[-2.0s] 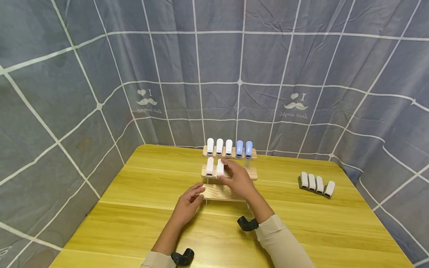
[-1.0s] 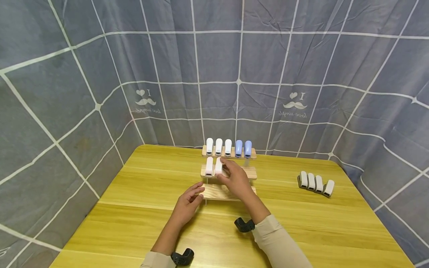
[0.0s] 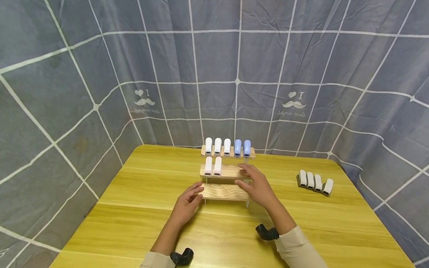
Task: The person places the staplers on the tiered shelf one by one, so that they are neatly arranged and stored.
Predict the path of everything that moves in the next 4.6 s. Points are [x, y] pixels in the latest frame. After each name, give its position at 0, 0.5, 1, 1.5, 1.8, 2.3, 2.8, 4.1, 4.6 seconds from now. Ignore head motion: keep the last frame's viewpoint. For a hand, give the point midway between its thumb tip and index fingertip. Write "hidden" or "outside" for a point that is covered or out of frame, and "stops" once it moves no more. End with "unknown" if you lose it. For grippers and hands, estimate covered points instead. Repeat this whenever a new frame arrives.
white and green stapler: [328, 187] [328, 187] [328, 187] [328, 187] [328, 187] [327, 185] [327, 186] [315, 181] [301, 175]
right hand: [234, 173] [273, 179] [312, 185] [329, 189] [330, 187] [327, 186] [327, 186] [314, 181] [299, 175]

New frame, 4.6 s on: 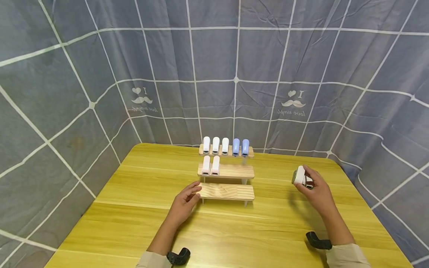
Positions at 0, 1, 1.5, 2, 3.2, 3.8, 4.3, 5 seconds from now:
white and green stapler: [299, 176] [260, 168] [238, 169] [227, 169] [224, 166] stops
right hand: [298, 175] [258, 166] [236, 168] [224, 167] [222, 165] [223, 167] [236, 171] [288, 178]

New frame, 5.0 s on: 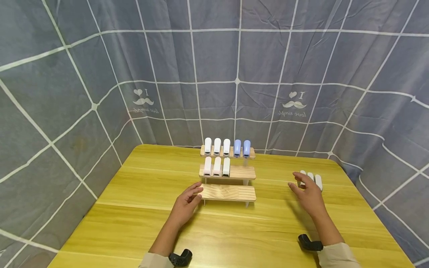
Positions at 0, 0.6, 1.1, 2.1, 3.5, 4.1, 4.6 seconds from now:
white and green stapler: [319, 182] [319, 182] [318, 183] [313, 183] [313, 183] [312, 181] [304, 179]
right hand: [289, 178] [315, 183] [317, 184] [313, 181] [313, 181] [310, 180] [302, 177]

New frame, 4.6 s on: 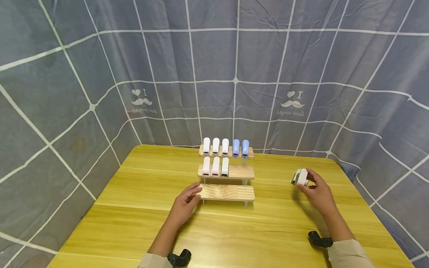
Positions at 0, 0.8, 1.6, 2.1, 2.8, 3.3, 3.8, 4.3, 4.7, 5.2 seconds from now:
white and green stapler: [302, 178] [277, 172] [247, 168] [236, 168] stops
right hand: [300, 177] [275, 171] [243, 168] [234, 167] [231, 168] stops

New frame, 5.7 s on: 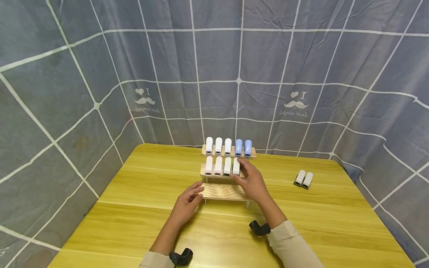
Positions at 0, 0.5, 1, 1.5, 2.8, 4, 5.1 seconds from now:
right hand: [233, 168] [234, 168] [233, 167] [234, 167] [304, 179] [306, 179] [309, 178]

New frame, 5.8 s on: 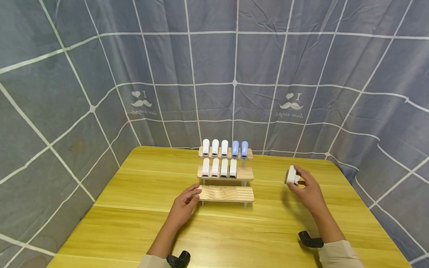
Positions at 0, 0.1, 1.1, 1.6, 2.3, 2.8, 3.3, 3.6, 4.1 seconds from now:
white and green stapler: [291, 176] [288, 175] [257, 172] [246, 171] [243, 170] stops
right hand: [290, 174] [286, 174] [254, 171] [244, 171] [240, 170] stops

